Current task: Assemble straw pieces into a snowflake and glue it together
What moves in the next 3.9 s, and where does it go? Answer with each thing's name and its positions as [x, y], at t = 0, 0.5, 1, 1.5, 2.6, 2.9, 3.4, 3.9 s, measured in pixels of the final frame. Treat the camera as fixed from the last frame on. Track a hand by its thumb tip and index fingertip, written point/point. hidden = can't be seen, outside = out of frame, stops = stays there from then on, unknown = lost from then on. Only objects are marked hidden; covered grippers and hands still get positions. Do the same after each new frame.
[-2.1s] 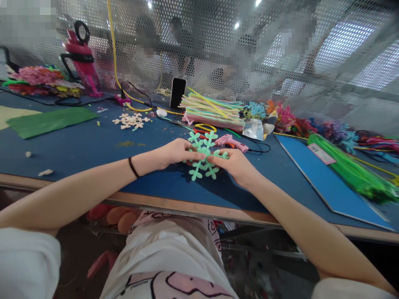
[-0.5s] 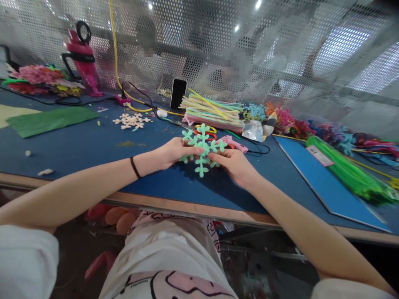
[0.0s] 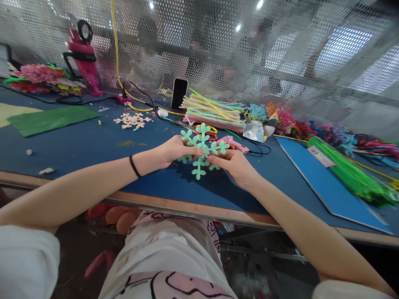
mint green pipe-cleaner snowflake: [202, 151] [206, 156] [206, 155] [208, 159] [205, 152] [199, 146] [197, 146] [197, 144]
left hand: [207, 155]/[196, 156] [209, 158]/[200, 156] [210, 160]/[199, 160] [211, 159]/[198, 160] [209, 156]/[197, 156] [206, 150]/[199, 150] [204, 147]/[195, 149] [205, 144]/[194, 148]
right hand: [207, 158]/[208, 159] [208, 157]/[210, 159] [206, 159]/[209, 160] [205, 160]/[209, 157] [210, 151]/[209, 155] [218, 143]/[215, 146] [214, 149]/[212, 150] [211, 150]/[211, 155]

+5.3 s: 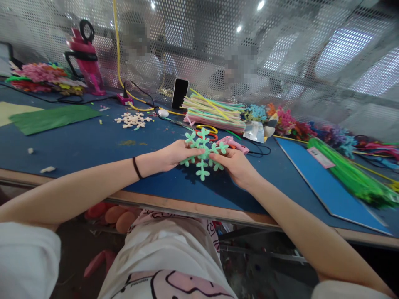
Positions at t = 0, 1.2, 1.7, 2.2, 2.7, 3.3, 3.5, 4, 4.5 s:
mint green pipe-cleaner snowflake: [203, 153] [211, 153] [209, 155] [211, 152] [204, 154] [201, 149] [198, 154] [200, 151] [200, 154]
left hand: [211, 156]/[201, 155] [212, 156]/[197, 156] [210, 159]/[202, 159] [199, 135]/[201, 147] [212, 154]/[204, 153] [202, 148]/[204, 145] [207, 150]/[205, 143] [209, 149]/[207, 142] [210, 154]/[206, 146]
right hand: [208, 155]/[209, 154] [211, 152]/[213, 151] [211, 153]/[211, 154] [216, 151]/[213, 148] [223, 154]/[207, 150] [223, 154]/[206, 146] [217, 161]/[198, 154] [227, 148]/[215, 140] [223, 146]/[216, 142]

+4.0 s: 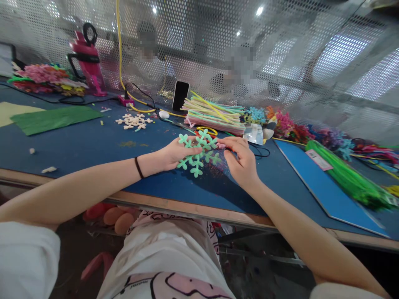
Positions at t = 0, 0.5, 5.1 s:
mint green pipe-cleaner snowflake: [200, 152] [201, 155] [184, 162]
left hand: [210, 151]/[208, 143] [210, 155]/[207, 147] [178, 151]/[182, 155]
right hand: [227, 150]/[215, 142] [223, 148]/[216, 144] [244, 109]/[237, 139]

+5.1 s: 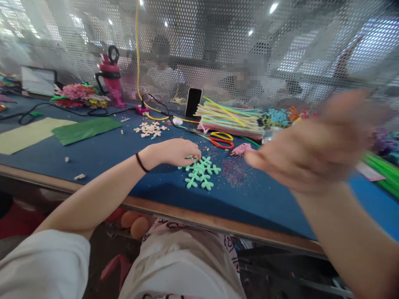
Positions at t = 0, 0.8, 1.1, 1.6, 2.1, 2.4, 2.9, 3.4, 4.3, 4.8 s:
mint green pipe-cleaner snowflake: [199, 171] [196, 172] [198, 172] [194, 169] [195, 170] [196, 169] [199, 163] [202, 164] [210, 156] [216, 146]
pale pink pipe-cleaner snowflake: [151, 130] [151, 130] [151, 130] [151, 130] [151, 130] [151, 130] [151, 130] [151, 130] [158, 112] [201, 131]
left hand: [194, 160]/[197, 163] [190, 153]/[198, 157] [192, 157]/[198, 163] [191, 153]/[195, 157] [188, 169]/[194, 164] [191, 170]/[191, 164] [195, 163]/[194, 159] [191, 132]/[192, 123] [161, 121]/[146, 106] [205, 143]/[202, 138]
right hand: [270, 118]/[262, 150] [215, 161]/[201, 172] [221, 160]/[205, 175] [217, 161]/[201, 170] [238, 141]/[217, 160] [238, 140]/[217, 160] [225, 143]/[217, 153] [203, 164]/[211, 148] [212, 156]/[220, 145] [220, 150]/[228, 140]

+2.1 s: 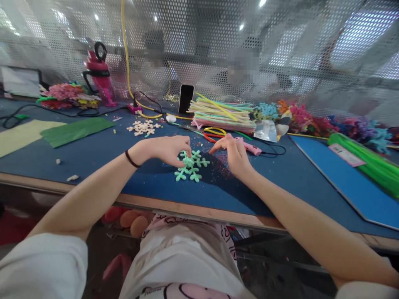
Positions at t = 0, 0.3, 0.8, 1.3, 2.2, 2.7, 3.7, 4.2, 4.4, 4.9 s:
mint green pipe-cleaner snowflake: [190, 164] [190, 164] [192, 158] [196, 159] [201, 150] [206, 140] [178, 117] [139, 126] [139, 126] [142, 126]
pale pink pipe-cleaner snowflake: [145, 128] [145, 128] [145, 128] [145, 128] [150, 109] [193, 126] [175, 117] [137, 130] hidden hidden
left hand: [182, 164]/[189, 160] [186, 165]/[185, 160] [189, 158]/[188, 154] [184, 128]/[185, 119] [153, 118]/[138, 104] [198, 138]/[195, 134] [181, 120]/[178, 119] [143, 127]/[132, 122] unknown
right hand: [228, 134]/[210, 154] [228, 133]/[210, 154] [217, 137]/[210, 147] [197, 159]/[205, 142] [205, 150]/[213, 139] [212, 144]/[220, 134] [215, 146]/[218, 133] [213, 150]/[212, 138] [213, 150]/[210, 139] [224, 121]/[218, 124]

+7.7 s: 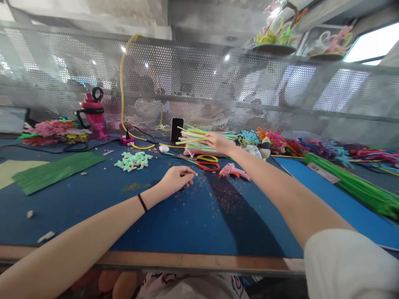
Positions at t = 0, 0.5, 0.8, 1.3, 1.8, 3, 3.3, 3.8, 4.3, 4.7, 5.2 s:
pale yellow pipe cleaners: [201, 140] [189, 162] [189, 162] [192, 160] [215, 153] [200, 150] stops
pink hot glue gun: [234, 171] [234, 171] [234, 171] [234, 171] [234, 171] [241, 166] [237, 168] [234, 167] stops
left hand: [193, 175]/[195, 177] [175, 165]/[174, 163] [175, 170]/[175, 173] [182, 158]/[183, 150] [198, 165]/[203, 172] [187, 165]/[189, 165] [186, 168]/[189, 165] stops
right hand: [206, 142]/[203, 143] [200, 160]/[194, 162] [204, 156]/[196, 160] [214, 151]/[201, 150] [243, 146]/[233, 142] [246, 170]/[254, 175] [231, 175]/[229, 173] [229, 174]/[229, 176] stops

